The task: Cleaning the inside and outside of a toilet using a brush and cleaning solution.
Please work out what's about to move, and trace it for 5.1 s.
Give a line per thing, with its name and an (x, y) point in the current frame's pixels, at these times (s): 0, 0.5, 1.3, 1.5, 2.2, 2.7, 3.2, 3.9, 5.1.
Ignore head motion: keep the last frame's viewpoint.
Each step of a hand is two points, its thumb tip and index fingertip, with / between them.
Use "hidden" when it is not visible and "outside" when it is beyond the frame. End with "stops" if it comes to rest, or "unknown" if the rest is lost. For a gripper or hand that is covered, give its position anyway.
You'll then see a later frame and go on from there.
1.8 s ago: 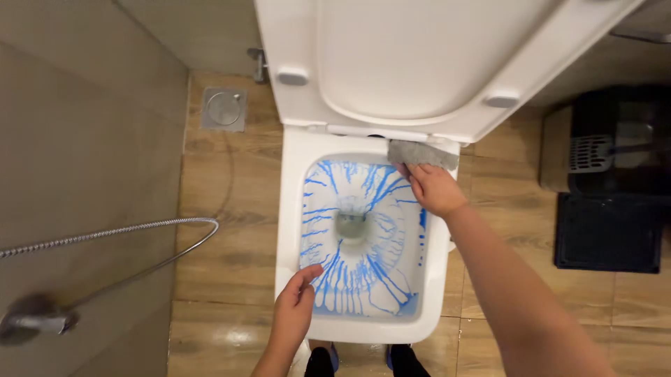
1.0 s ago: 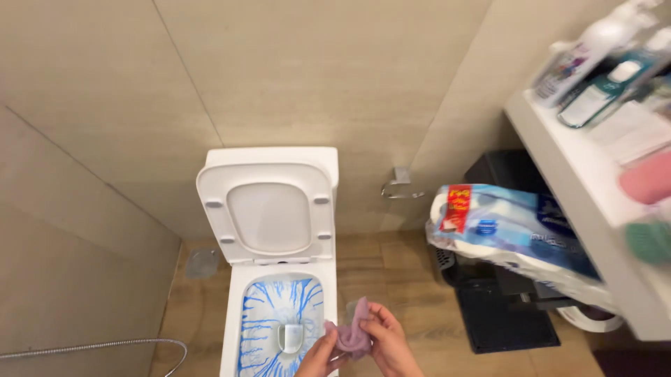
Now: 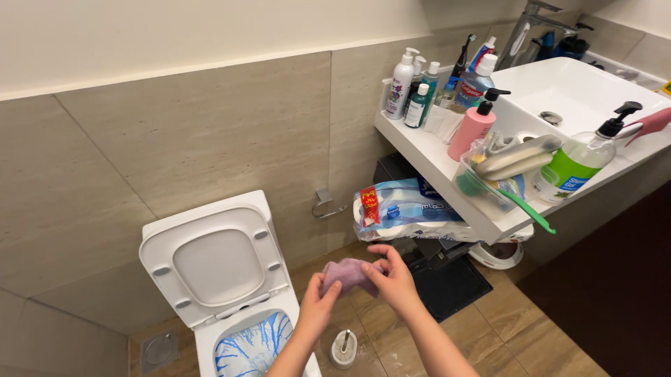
purple and gray cleaning cloth: (349, 275) (359, 260) (484, 138) (533, 152) (540, 166) hidden hidden hidden hidden
left hand: (337, 283)/(335, 280) (348, 256)/(341, 247) (444, 151)/(451, 151) (490, 159)/(495, 154) (453, 198)/(459, 189) outside (346, 374)/(345, 363) outside/(356, 371) outside
right hand: (365, 266)/(367, 258) (376, 259)/(379, 248) (481, 155)/(483, 142) (541, 165)/(530, 149) (468, 204)/(459, 198) (357, 359)/(351, 355) (346, 343)/(345, 341) (355, 350)/(355, 351) (364, 356)/(362, 350)

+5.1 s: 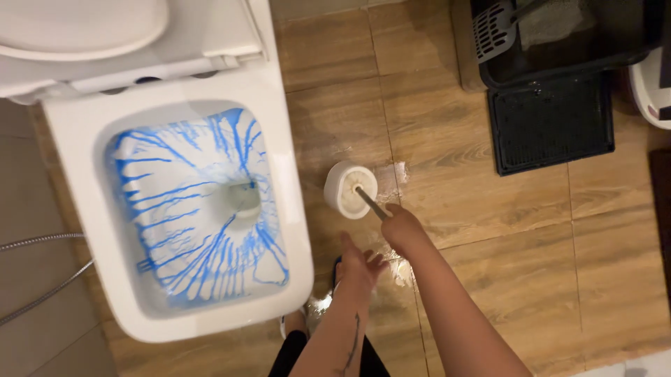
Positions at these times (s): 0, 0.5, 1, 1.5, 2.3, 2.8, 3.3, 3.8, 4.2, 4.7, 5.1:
toilet brush with metal handle: (370, 202) (371, 205) (378, 192) (376, 198) (384, 196) (394, 232) (211, 287) (193, 286) (185, 298) (156, 209) (190, 192)
left hand: (344, 233)/(357, 246) (336, 211)/(361, 208) (341, 199)/(362, 196) (337, 201)/(356, 197) (322, 216)/(356, 221) (363, 255)/(372, 252) (183, 336)/(178, 318) (149, 351)/(156, 336) (157, 315)/(156, 312) (189, 312)/(188, 302) (196, 315)/(196, 308)
right hand: (389, 221)/(387, 206) (388, 223)/(380, 221) (396, 221)/(393, 209) (395, 234)/(391, 209) (410, 201)/(403, 200) (441, 280)/(430, 249) (258, 326)/(260, 297) (249, 327)/(231, 292) (256, 311)/(222, 279) (224, 254)/(195, 223) (206, 239)/(210, 221)

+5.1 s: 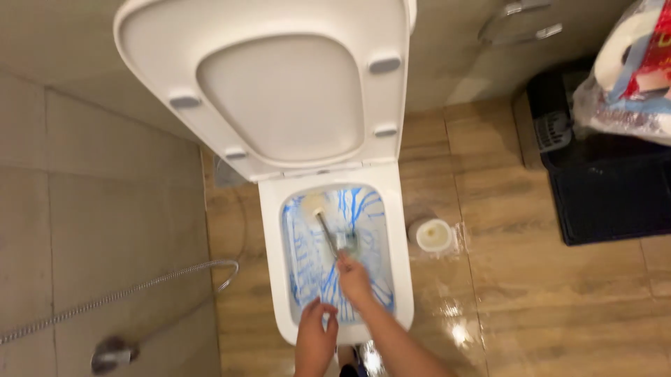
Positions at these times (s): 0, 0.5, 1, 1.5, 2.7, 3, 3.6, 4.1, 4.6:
toilet brush with metal handle: (326, 232) (302, 247) (319, 253) (331, 273) (372, 231) (350, 258) (346, 252) (313, 241) (312, 250)
left hand: (331, 317)/(331, 313) (316, 315)/(315, 309) (309, 329)/(310, 324) (306, 332)/(307, 326) (297, 345)/(296, 337) (300, 333)/(300, 326) (310, 318)/(311, 308) (302, 326)/(303, 318) (312, 315)/(314, 307)
right hand: (334, 266)/(334, 254) (314, 285)/(316, 265) (336, 289)/(336, 270) (343, 311)/(345, 288) (397, 258)/(389, 245) (368, 270)/(364, 261) (362, 272)/(359, 266) (333, 276)/(334, 258) (343, 290)/(337, 268)

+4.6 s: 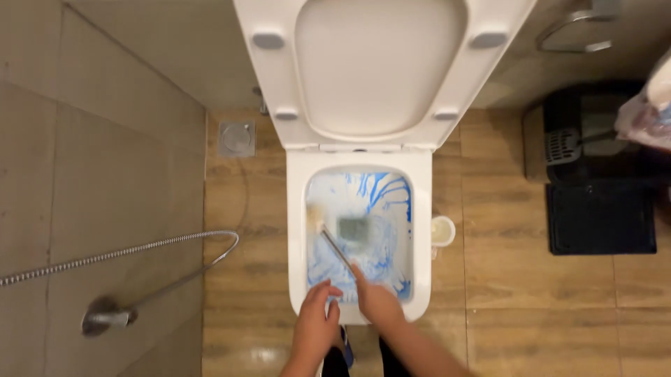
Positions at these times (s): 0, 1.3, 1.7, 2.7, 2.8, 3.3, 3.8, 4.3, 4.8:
toilet brush with metal handle: (333, 244) (327, 242) (352, 221) (335, 253) (344, 322) (343, 286) (335, 263) (357, 305) (364, 306)
left hand: (334, 309)/(337, 301) (333, 323)/(333, 319) (330, 334)/(331, 325) (332, 339)/(334, 330) (333, 340)/(334, 331) (335, 341)/(335, 332) (324, 338)/(326, 329) (297, 339)/(298, 332) (340, 331)/(339, 324)
right hand: (361, 288)/(357, 265) (338, 282)/(341, 258) (344, 258)/(346, 249) (366, 302)/(356, 273) (374, 317)/(359, 288) (364, 323)/(360, 301) (346, 298)/(348, 277) (397, 316)/(376, 303) (404, 316)/(387, 301)

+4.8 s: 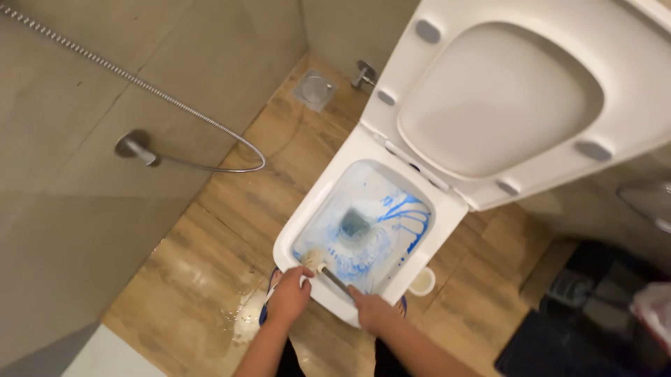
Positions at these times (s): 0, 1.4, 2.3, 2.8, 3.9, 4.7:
toilet brush with metal handle: (332, 278) (389, 286) (371, 279) (404, 237) (350, 243) (348, 238)
left hand: (306, 279)/(309, 274) (332, 318)/(333, 313) (333, 323)/(335, 317) (332, 322)/(333, 316) (314, 255)/(322, 251) (310, 248)/(317, 245)
right hand: (358, 306)/(352, 287) (423, 292)/(405, 281) (392, 286)/(394, 284) (413, 263)/(414, 241) (347, 251)/(350, 260) (346, 237)/(348, 245)

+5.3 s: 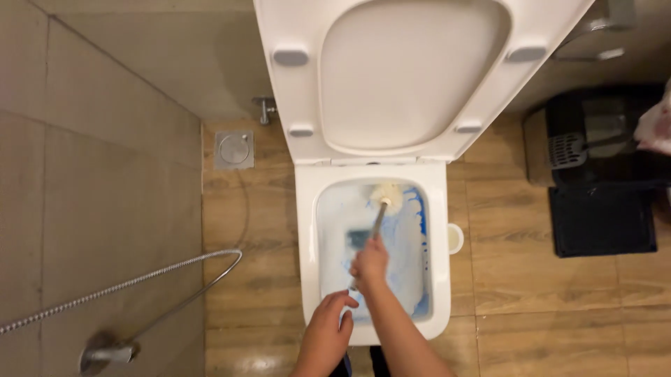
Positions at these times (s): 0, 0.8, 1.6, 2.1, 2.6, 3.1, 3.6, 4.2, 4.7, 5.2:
toilet brush with metal handle: (379, 220) (347, 264) (340, 226) (340, 259) (351, 279) (346, 255) (349, 224) (337, 228) (371, 219) (391, 251)
left hand: (347, 317)/(353, 307) (332, 332)/(336, 323) (344, 313)/(350, 306) (339, 307)/(341, 301) (338, 307)/(343, 298) (335, 290)/(341, 284) (339, 293)/(344, 286) (328, 298)/(333, 292) (333, 304)/(336, 298) (314, 316)/(319, 311)
right hand: (370, 240)/(372, 232) (366, 303)/(363, 277) (355, 264)/(355, 240) (350, 300)/(350, 281) (391, 321)/(367, 284) (367, 261)/(360, 255) (356, 249)/(354, 240) (344, 255)/(346, 236) (368, 244)/(366, 240) (386, 273)/(391, 262)

